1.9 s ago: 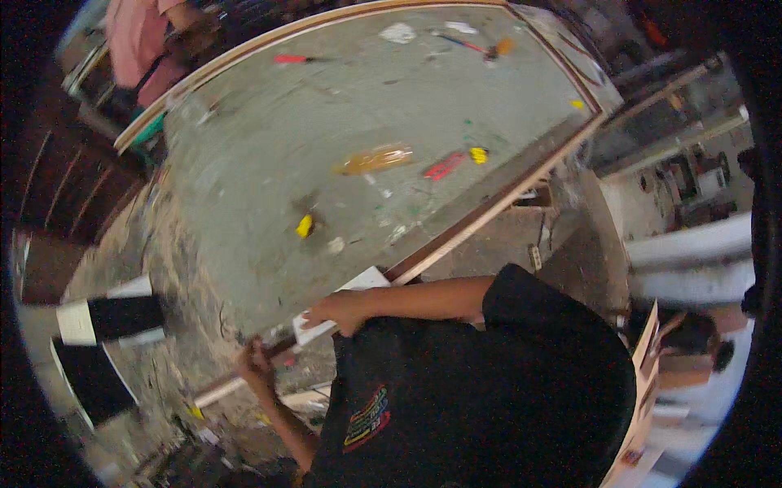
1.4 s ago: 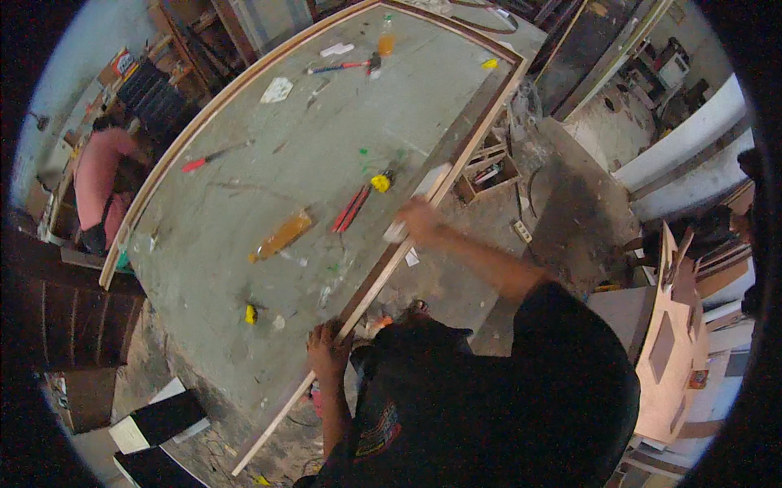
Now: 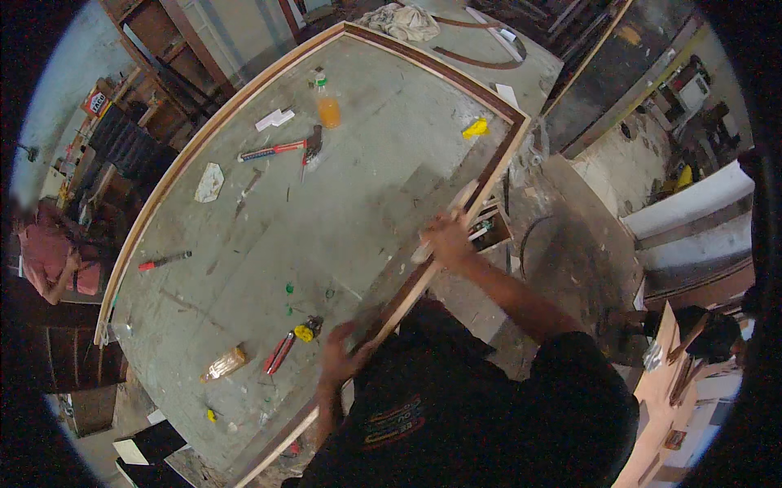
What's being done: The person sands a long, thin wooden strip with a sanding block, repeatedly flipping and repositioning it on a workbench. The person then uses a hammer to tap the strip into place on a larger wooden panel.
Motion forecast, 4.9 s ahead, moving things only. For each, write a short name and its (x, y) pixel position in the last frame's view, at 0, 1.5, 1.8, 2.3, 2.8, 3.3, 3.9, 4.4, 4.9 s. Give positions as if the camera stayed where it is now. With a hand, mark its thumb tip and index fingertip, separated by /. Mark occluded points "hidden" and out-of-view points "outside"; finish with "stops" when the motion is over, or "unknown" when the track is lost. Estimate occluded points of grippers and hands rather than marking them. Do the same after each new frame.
white sanding block: (446, 220) (484, 170) stops
long wooden strip frame: (391, 315) (439, 257) (437, 256) (432, 267) (432, 266) (431, 271) (430, 270) (425, 272) (432, 262)
left hand: (372, 346)/(353, 325) (425, 270)/(420, 267) (424, 263)/(419, 264) (415, 274)/(412, 273) (429, 260)/(422, 254) (430, 262)/(422, 261) (429, 261)/(422, 257) (435, 266)/(423, 257) (438, 269)/(420, 262)
right hand: (438, 243)/(428, 241) (481, 191)/(469, 187) (473, 185)/(465, 175) (472, 186)/(462, 173) (479, 180)/(464, 170) (479, 179)/(464, 169) (479, 181)/(465, 171) (477, 182)/(466, 174) (479, 182)/(470, 176)

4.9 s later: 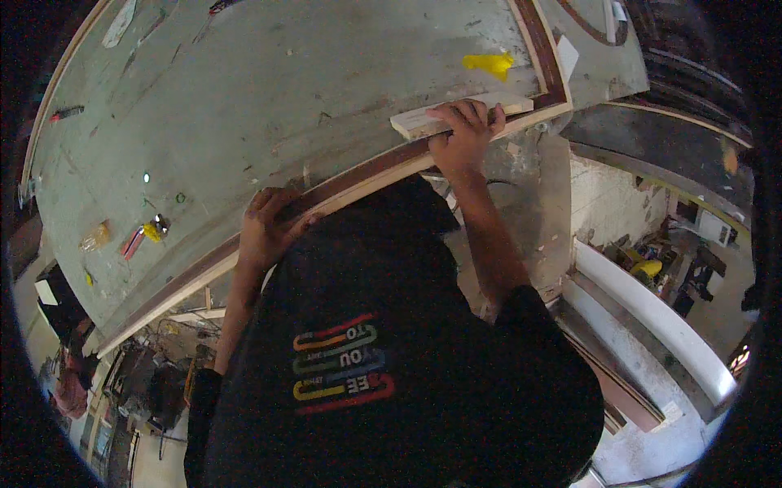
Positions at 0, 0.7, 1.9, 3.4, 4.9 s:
white sanding block: (461, 115) (493, 112) (327, 185) (277, 210) (366, 157)
long wooden strip frame: (312, 205) (314, 205) (255, 242) (241, 248) (252, 241)
left hand: (313, 219)/(297, 197) (315, 220)/(302, 196) (265, 265)/(221, 232) (259, 254)/(219, 234) (257, 256)/(226, 233)
right hand: (445, 131)/(435, 116) (496, 126)/(485, 110) (374, 187)/(314, 185) (318, 213)/(272, 208) (398, 165)/(372, 149)

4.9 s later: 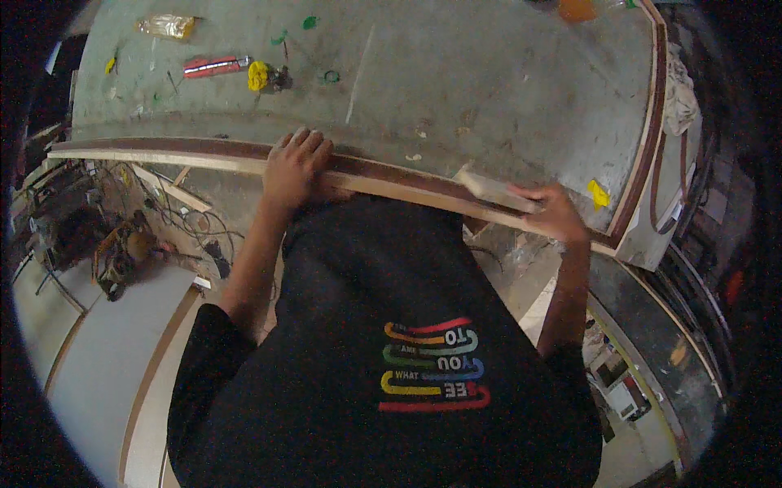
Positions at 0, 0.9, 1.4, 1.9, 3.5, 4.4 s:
white sanding block: (501, 192) (425, 173) (465, 183) (484, 191) (378, 165) (473, 187)
right hand: (521, 217)/(508, 189) (454, 210)/(428, 168) (488, 224)/(468, 180) (502, 229)/(482, 186) (412, 207)/(395, 163) (490, 222)/(475, 184)

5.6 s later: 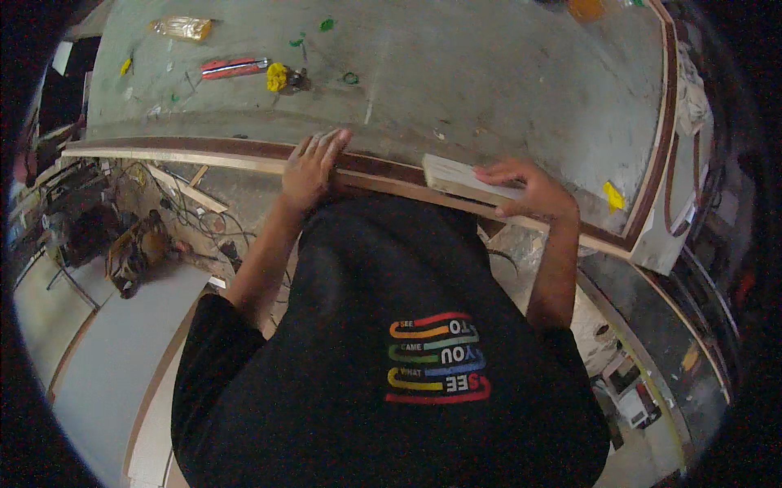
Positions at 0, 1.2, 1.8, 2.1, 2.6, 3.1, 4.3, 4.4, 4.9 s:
white sanding block: (472, 182) (382, 160) (310, 149) (377, 157) (440, 178) (573, 217) (556, 214) (524, 204) (537, 205)
long wooden strip frame: (360, 172) (297, 158) (294, 163) (303, 161) (337, 175) (347, 174) (354, 175) (349, 170) (342, 171)
left hand: (349, 180)/(345, 126) (198, 132)/(213, 134) (194, 141)/(209, 135) (195, 140)/(210, 136) (177, 147)/(194, 138) (269, 150)/(262, 141) (418, 180)/(415, 163) (419, 178)/(417, 162) (419, 171)/(417, 156)
right hand: (494, 219)/(479, 179) (416, 196)/(395, 158) (345, 182)/(325, 147) (409, 197)/(390, 159) (469, 216)/(460, 182) (575, 229)/(579, 211) (558, 231)/(558, 213) (533, 230)/(531, 207) (546, 226)/(544, 205)

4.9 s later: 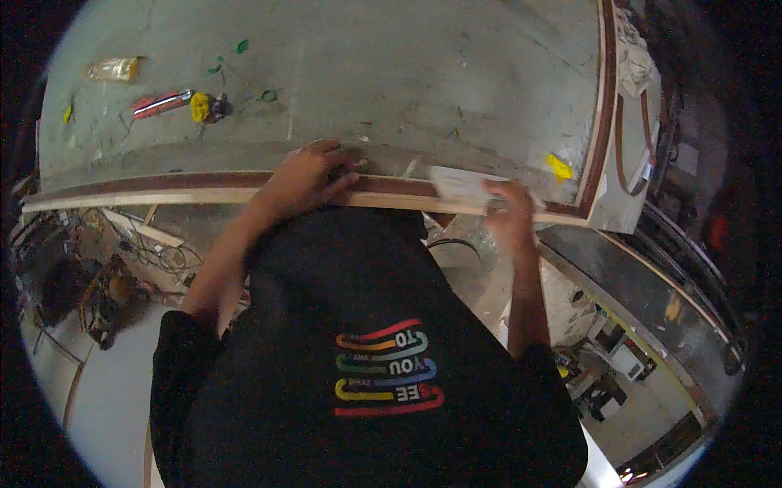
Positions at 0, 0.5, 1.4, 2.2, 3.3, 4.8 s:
white sanding block: (479, 189) (481, 186) (349, 172) (318, 171) (346, 164) (234, 160)
long wooden strip frame: (275, 189) (262, 186) (239, 181) (247, 181) (176, 182) (134, 182)
left hand: (350, 177)/(346, 162) (202, 166)/(190, 171) (199, 162)/(186, 171) (197, 162)/(187, 171) (210, 161)/(197, 166) (179, 211)/(164, 218)
right hand: (492, 208)/(487, 188) (501, 205)/(496, 180) (371, 204)/(336, 161) (345, 199)/(313, 159) (369, 200)/(342, 153) (261, 181)/(219, 153)

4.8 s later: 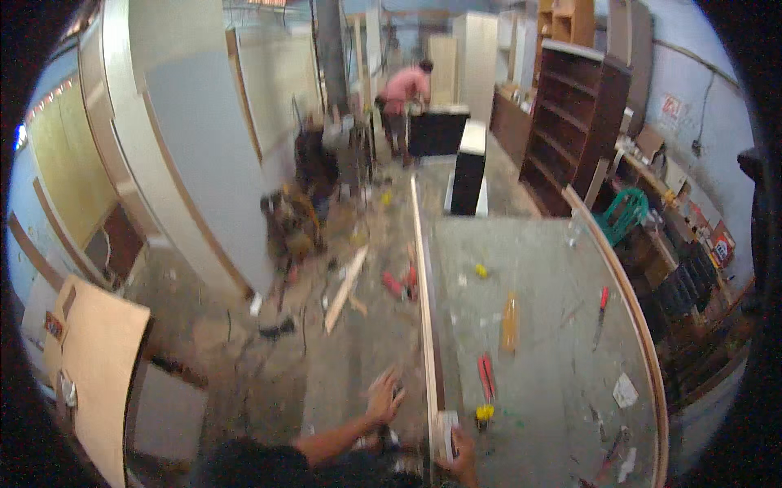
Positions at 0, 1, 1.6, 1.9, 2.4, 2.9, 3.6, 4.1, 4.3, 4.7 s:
left hand: (405, 392)/(397, 375) (296, 339)/(299, 338) (162, 422)/(164, 427) (133, 313)/(132, 316) (163, 313)/(166, 317) (137, 297)/(139, 301) (130, 245)/(130, 249) (148, 216)/(148, 220) (160, 197)/(160, 201) (175, 177)/(175, 180)
right hand: (432, 456)/(451, 428) (301, 279)/(304, 270) (236, 312)/(235, 314) (240, 282)/(244, 282) (191, 267)/(196, 266) (156, 250)/(158, 251) (147, 236)/(149, 237) (163, 205)/(166, 206) (172, 202)/(175, 204) (193, 183)/(196, 184)

